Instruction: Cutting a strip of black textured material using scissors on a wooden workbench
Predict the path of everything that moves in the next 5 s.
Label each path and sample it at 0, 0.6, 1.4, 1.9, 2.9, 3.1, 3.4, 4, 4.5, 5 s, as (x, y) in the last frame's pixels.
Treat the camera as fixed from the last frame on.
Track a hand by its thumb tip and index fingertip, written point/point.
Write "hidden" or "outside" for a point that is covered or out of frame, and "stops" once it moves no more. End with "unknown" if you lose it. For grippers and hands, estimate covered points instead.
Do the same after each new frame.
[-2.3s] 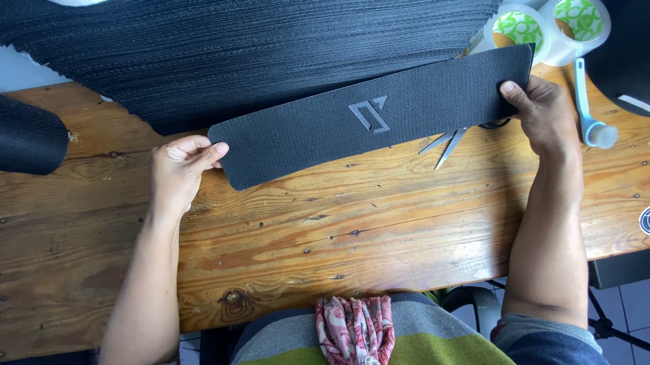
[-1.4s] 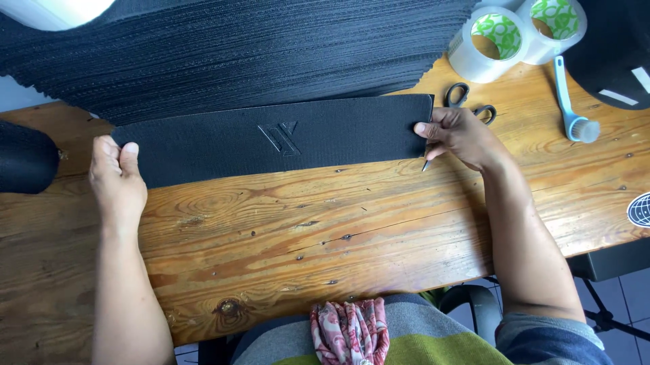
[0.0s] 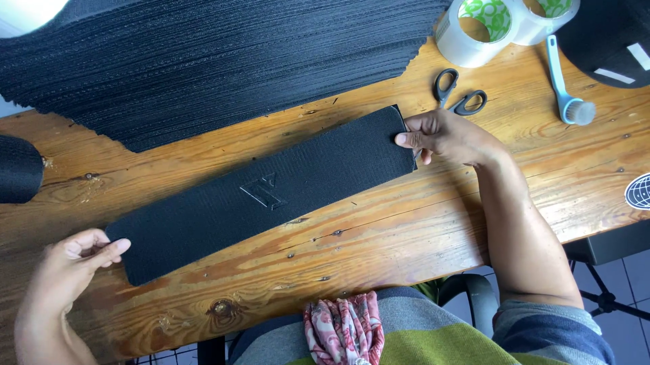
black textured strip with logo: (263, 193) (264, 192) (254, 227) (247, 236) stops
left hand: (126, 242)/(115, 261) (128, 240)/(120, 257) (253, 192)/(236, 137) (324, 163)/(283, 175) (313, 155)/(275, 168) (310, 154)/(274, 170) (303, 140)/(275, 169) (304, 140)/(276, 169) (308, 140)/(280, 167) (307, 142)/(282, 167)
right hand: (397, 140)/(428, 144) (397, 139)/(425, 148) (372, 158)/(403, 162) (343, 157)/(362, 165) (345, 160)/(351, 168) (348, 159)/(355, 170) (350, 150)/(357, 169) (354, 141)/(355, 152) (355, 141)/(356, 149) (384, 130)/(374, 136)

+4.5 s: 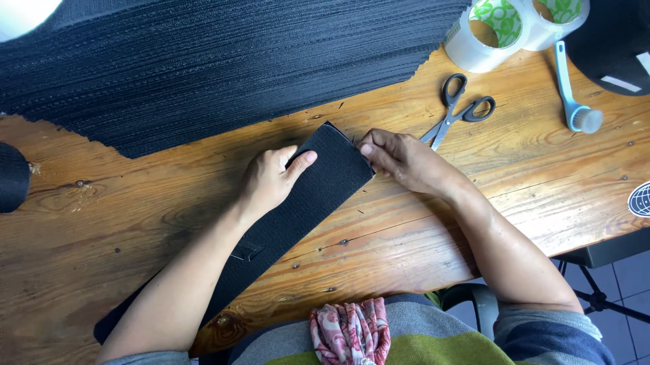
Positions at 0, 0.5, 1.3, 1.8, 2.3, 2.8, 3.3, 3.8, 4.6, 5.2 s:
black textured strip with logo: (251, 244) (251, 244) (251, 244) (251, 244) (252, 246) (242, 242) (230, 243) stops
black-handled scissors: (448, 120) (448, 120) (442, 121) (426, 130) (419, 125) (411, 128) (389, 107) (358, 145) (345, 159) (344, 159)
left hand: (315, 148)/(285, 175) (314, 149)/(286, 175) (311, 155)/(294, 168) (310, 154)/(298, 159) (312, 156)/(297, 165) (292, 149)/(277, 159) (267, 137)/(254, 163) (259, 136)/(246, 167) (259, 139)/(255, 155) (257, 138)/(254, 155)
right hand: (364, 149)/(364, 157) (394, 139)/(383, 144) (457, 123)/(450, 117) (465, 130)/(438, 96) (451, 143)/(432, 102) (434, 137)/(432, 120) (394, 132)/(386, 127) (350, 186)/(363, 167) (349, 197)/(370, 176) (346, 197)/(368, 177)

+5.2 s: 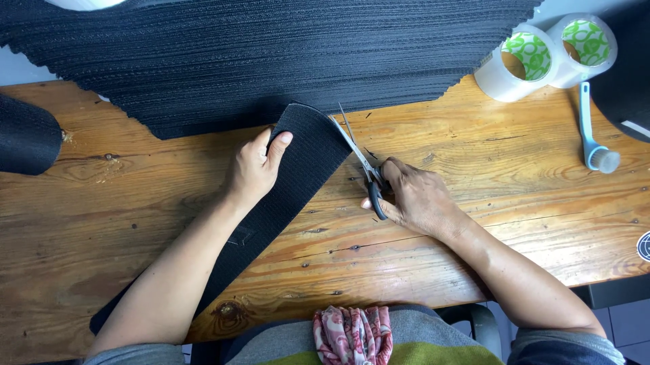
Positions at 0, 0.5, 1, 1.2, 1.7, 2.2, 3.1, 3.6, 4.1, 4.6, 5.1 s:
right hand: (365, 203)/(388, 187) (364, 201)/(384, 187) (367, 200)/(382, 191) (368, 199)/(381, 193) (373, 198)/(390, 189) (365, 208)/(388, 191) (366, 204)/(388, 189) (367, 201)/(387, 188) (371, 200)/(387, 193) (377, 192)/(391, 188) (370, 206)/(390, 195)

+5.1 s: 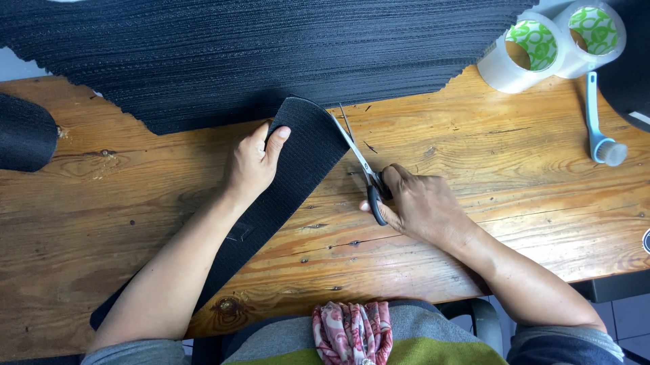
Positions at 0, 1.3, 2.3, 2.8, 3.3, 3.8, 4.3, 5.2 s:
black-handled scissors: (367, 167) (364, 163) (362, 165) (363, 167) (365, 164) (378, 157) (369, 167) (365, 170)
right hand: (369, 201)/(389, 190) (370, 198)/(388, 185) (366, 200)/(385, 189) (363, 199)/(385, 190) (369, 196)/(388, 191) (381, 190)/(392, 185) (367, 206)/(390, 192) (363, 208)/(386, 192)

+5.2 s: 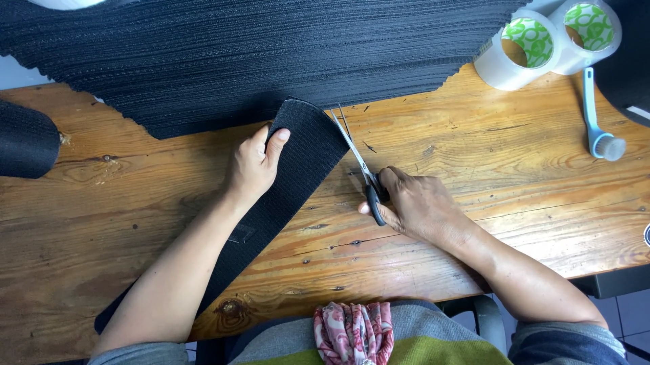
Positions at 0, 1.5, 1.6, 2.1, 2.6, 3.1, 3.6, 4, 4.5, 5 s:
left hand: (286, 132)/(283, 143) (289, 131)/(278, 151) (290, 132)/(277, 152) (292, 135)/(276, 155) (288, 132)/(277, 157) (292, 136)/(277, 155) (291, 134)/(280, 147) (287, 132)/(280, 150) stops
right hand: (364, 207)/(386, 191) (374, 203)/(396, 191) (377, 203)/(400, 189) (378, 203)/(402, 189) (371, 207)/(394, 191) (375, 205)/(400, 191) (373, 204)/(395, 193) (371, 207)/(390, 197) (373, 207)/(394, 192) (376, 210)/(400, 192)

